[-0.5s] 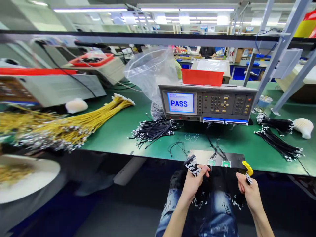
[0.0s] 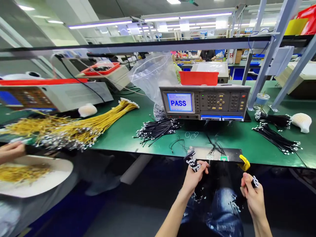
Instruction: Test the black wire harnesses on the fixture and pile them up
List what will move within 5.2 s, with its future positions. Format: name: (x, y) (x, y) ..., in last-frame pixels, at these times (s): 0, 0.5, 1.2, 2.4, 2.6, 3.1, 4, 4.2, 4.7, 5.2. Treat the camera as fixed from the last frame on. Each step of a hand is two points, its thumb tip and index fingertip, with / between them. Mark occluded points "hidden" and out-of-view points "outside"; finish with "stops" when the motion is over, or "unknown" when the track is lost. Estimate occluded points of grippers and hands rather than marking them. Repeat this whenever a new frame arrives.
bundle of black wire harnesses: (195, 169) (200, 171) (199, 172) (206, 185) (205, 184) (207, 182) (196, 179) (195, 179) (202, 176) (201, 169)
small bundle of black wire harnesses: (251, 187) (236, 175) (235, 174) (228, 186) (234, 181) (235, 180) (237, 176) (234, 177) (232, 174) (232, 173)
left hand: (209, 161)/(208, 166) (212, 159)/(214, 165) (213, 164)/(214, 170) (224, 186)/(219, 188) (220, 179)/(221, 181) (222, 173)/(223, 179) (209, 178)/(210, 176) (205, 174)/(209, 174) (214, 167)/(217, 171) (214, 161)/(215, 165)
right hand: (244, 174)/(244, 187) (229, 162)/(225, 166) (227, 164)/(227, 173) (216, 179)/(214, 178) (223, 171)/(223, 173) (226, 166)/(222, 166) (234, 163)/(231, 164) (228, 163)/(226, 166) (225, 161)/(223, 166) (225, 161)/(222, 165)

